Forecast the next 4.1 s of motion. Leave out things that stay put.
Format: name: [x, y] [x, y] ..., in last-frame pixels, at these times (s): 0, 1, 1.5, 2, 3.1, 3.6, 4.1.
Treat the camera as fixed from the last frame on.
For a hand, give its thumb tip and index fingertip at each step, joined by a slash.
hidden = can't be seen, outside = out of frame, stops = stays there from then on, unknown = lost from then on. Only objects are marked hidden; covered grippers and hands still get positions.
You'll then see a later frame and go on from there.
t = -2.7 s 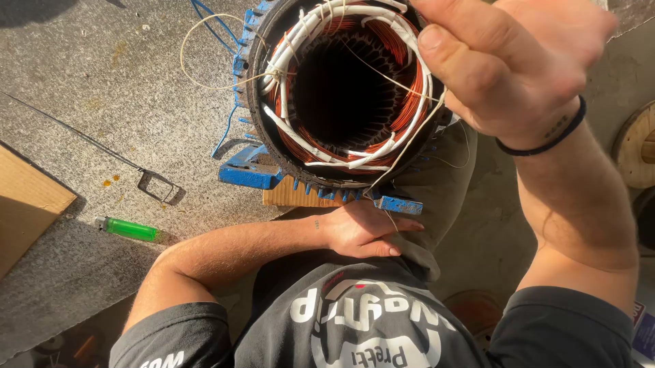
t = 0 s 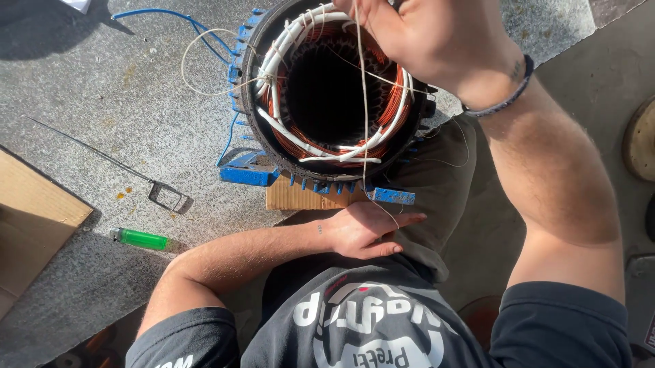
white lacing string: hidden [483, 173] [466, 205] [426, 178] [421, 165] [389, 181] [408, 167]
copper wire lacing needle: hidden hidden [445, 156] hidden [493, 253] [464, 182] [418, 225]
left hand: [398, 251]/[423, 215] [541, 292]/[571, 295] [337, 113]/[358, 72] [322, 90]/[329, 65] [441, 215]/[472, 190] [426, 282]/[420, 275] [371, 118]/[389, 88]

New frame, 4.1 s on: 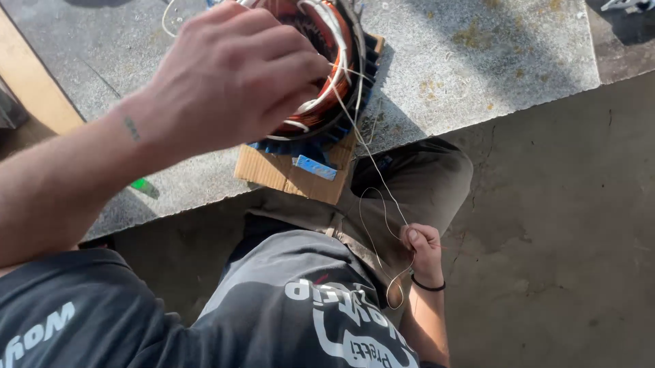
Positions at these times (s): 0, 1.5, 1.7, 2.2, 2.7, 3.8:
white lacing string: [387, 189] [465, 192] [464, 195] [458, 196] [474, 195] [410, 185]
copper wire lacing needle: [407, 264] [558, 319] [538, 306] [524, 303] [528, 298] [414, 220]
left hand: [315, 113]/[329, 91] [296, 4]/[291, 5] [287, 2]/[281, 4] [285, 7]/[273, 5] unknown
right hand: [411, 232]/[412, 247] [599, 321]/[569, 318] [573, 302]/[553, 307] [558, 300]/[540, 304] [557, 299]/[544, 299] [451, 260]/[450, 247]

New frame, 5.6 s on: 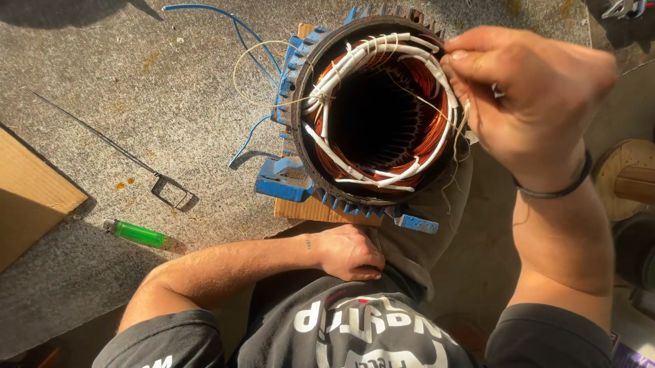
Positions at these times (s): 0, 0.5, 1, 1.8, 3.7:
white lacing string: [457, 153] [446, 137] [434, 139] hidden [445, 137]
copper wire lacing needle: [450, 61] [431, 73] [433, 90] hidden [412, 52]
right hand: [461, 76]/[462, 69] [439, 55]/[432, 65] [451, 67]/[454, 80] unknown

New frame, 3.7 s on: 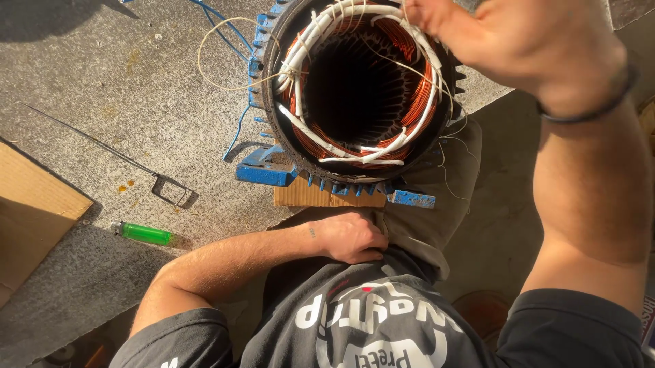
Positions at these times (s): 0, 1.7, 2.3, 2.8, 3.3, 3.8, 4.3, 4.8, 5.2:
white lacing string: [448, 107] [483, 193] [470, 193] [466, 176] [485, 188] [537, 160] [524, 154] [464, 195] [499, 172]
copper wire lacing needle: [407, 15] hidden hidden [466, 229] [431, 249] [512, 200] [543, 199] [522, 177] [543, 187]
left hand: [377, 260]/[376, 249] [420, 263]/[442, 223] [493, 289]/[486, 281] [327, 149]/[321, 150] outside outside outside outside outside
right hand: [442, 11]/[436, 19] outside [532, 171]/[509, 166] [479, 208]/[464, 221] [469, 223]/[449, 223] [555, 195]/[529, 199] [571, 199]/[547, 199] [535, 171]/[521, 174] [563, 188]/[547, 190]

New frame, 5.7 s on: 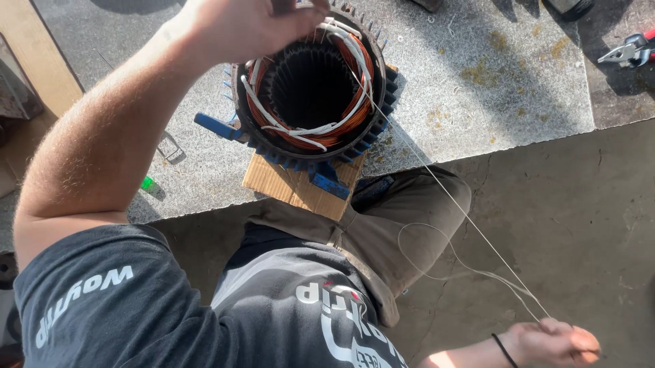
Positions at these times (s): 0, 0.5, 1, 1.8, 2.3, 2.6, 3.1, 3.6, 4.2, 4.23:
blue motor stator with copper windings: [310, 88] [320, 89] [291, 93] [296, 98] stops
white lacing string: [461, 210] [433, 210] [400, 213] [360, 209] [356, 230] [371, 234] [434, 254] [400, 235] [157, 131] [142, 112]
copper wire lacing needle: [525, 271] [519, 266] [468, 269] [394, 272] [419, 239] [430, 281] [516, 283] [489, 251] [437, 64] [434, 56]
small cardboard piece: [297, 187] [306, 189] [298, 194] [301, 202] stops
left hand: [317, 19]/[316, 6] outside [215, 15]/[292, 5] [323, 282]/[335, 291] [349, 270]/[359, 274] [354, 283]/[370, 275] [374, 244]/[389, 193] [382, 260]/[410, 223] [131, 239]/[160, 251] [109, 233]/[142, 246]
right hand: [583, 327]/[568, 330] [571, 314]/[560, 306] [403, 265]/[407, 262] [402, 259]/[403, 244] [377, 244]/[385, 251] [417, 246]/[424, 254] [512, 291]/[517, 293] [490, 261]/[495, 266] [394, 84]/[412, 88] [387, 71]/[397, 76]

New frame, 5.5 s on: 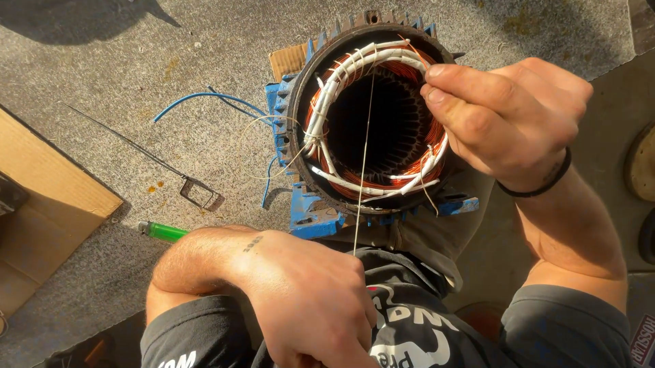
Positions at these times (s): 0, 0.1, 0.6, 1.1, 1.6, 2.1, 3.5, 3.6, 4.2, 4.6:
white lacing string: [361, 194] [360, 195] [369, 192] [377, 195] [320, 201] [300, 258] outside outside [468, 290] outside
copper wire lacing needle: [418, 53] [418, 52] [447, 40] [409, 38] [412, 32] [411, 28] hidden hidden hidden hidden
left hand: outside/[338, 352] outside/[338, 352] outside/[348, 361] outside/[335, 357] outside outside outside/[388, 348] [388, 367]/[395, 351] unknown
right hand: [429, 95]/[438, 101] [437, 91]/[442, 96] [446, 44]/[443, 41] [444, 44]/[436, 45] [432, 45]/[446, 43] [401, 95]/[407, 98] [450, 217]/[458, 210] [404, 201]/[424, 176] [509, 330]/[513, 322] unknown

